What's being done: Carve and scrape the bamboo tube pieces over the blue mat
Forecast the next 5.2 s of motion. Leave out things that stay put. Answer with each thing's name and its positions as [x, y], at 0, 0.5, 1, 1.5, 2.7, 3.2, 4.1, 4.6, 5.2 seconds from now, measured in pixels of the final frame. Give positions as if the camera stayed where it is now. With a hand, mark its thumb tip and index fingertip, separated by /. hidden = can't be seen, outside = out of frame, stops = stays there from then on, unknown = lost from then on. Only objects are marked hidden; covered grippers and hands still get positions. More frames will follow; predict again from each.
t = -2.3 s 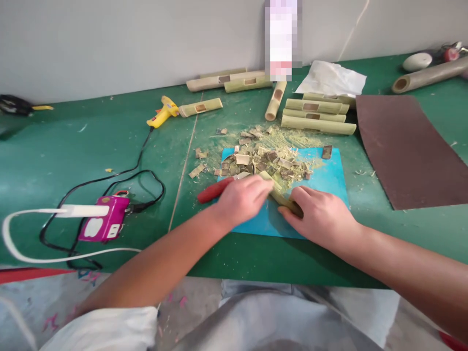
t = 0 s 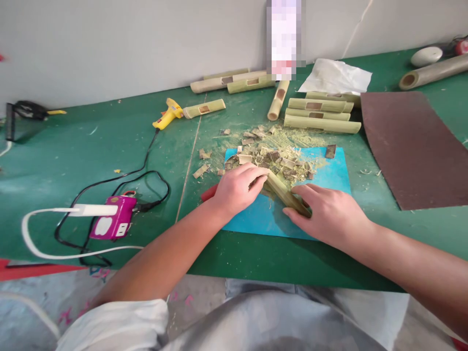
small dark sandpaper scrap: [254, 182] hidden hidden hidden hidden hidden hidden hidden [259, 192]
left hand: [264, 175]/[269, 173] [273, 188]/[277, 184] [276, 194]/[280, 190] [276, 195]/[280, 191] [270, 186]/[272, 185] [272, 191]/[274, 188] [268, 186]/[271, 183] [268, 187]/[272, 185] [270, 187]/[276, 182]
right hand: [290, 208]/[296, 199] [291, 210]/[289, 190] [290, 209]/[287, 180] [289, 209]/[287, 179] [288, 210]/[284, 180] stops

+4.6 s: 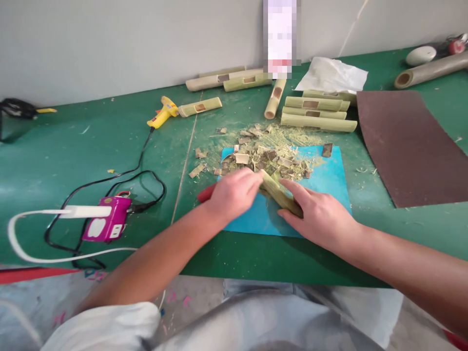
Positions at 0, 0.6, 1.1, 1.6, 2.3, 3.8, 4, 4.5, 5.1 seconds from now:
small dark sandpaper scrap: hidden [255, 192] [247, 181] [249, 179] [254, 188] [251, 185] [249, 184] [249, 185] hidden
left hand: [264, 187]/[268, 184] [266, 187]/[272, 182] [264, 178]/[267, 176] [267, 179]/[268, 177] [273, 191]/[272, 186] [266, 185]/[265, 180] [263, 180]/[263, 180] [263, 179]/[266, 178] [268, 189]/[268, 190]

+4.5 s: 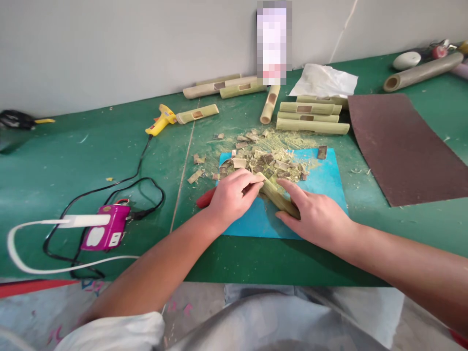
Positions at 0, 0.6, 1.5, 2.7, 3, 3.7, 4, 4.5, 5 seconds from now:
left hand: [261, 181]/[264, 181] [267, 191]/[267, 192] [267, 193]/[270, 191] [269, 197]/[270, 196] [271, 199]/[270, 200] [265, 192]/[268, 189] stops
right hand: [281, 211]/[278, 182] [283, 211]/[278, 182] [284, 211]/[288, 204] [285, 213]/[291, 209] [284, 212]/[292, 209] [285, 210]/[293, 207] stops

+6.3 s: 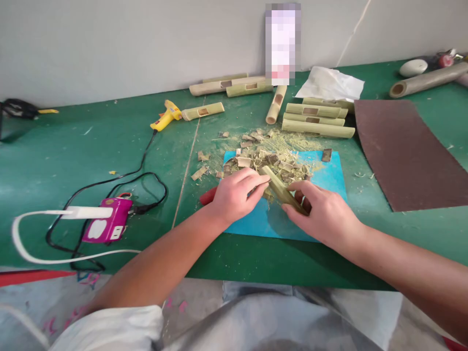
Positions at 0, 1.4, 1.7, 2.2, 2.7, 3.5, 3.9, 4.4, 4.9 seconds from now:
left hand: [266, 183]/[269, 180] [277, 186]/[276, 186] stops
right hand: [288, 206]/[289, 193] [288, 207]/[293, 202] stops

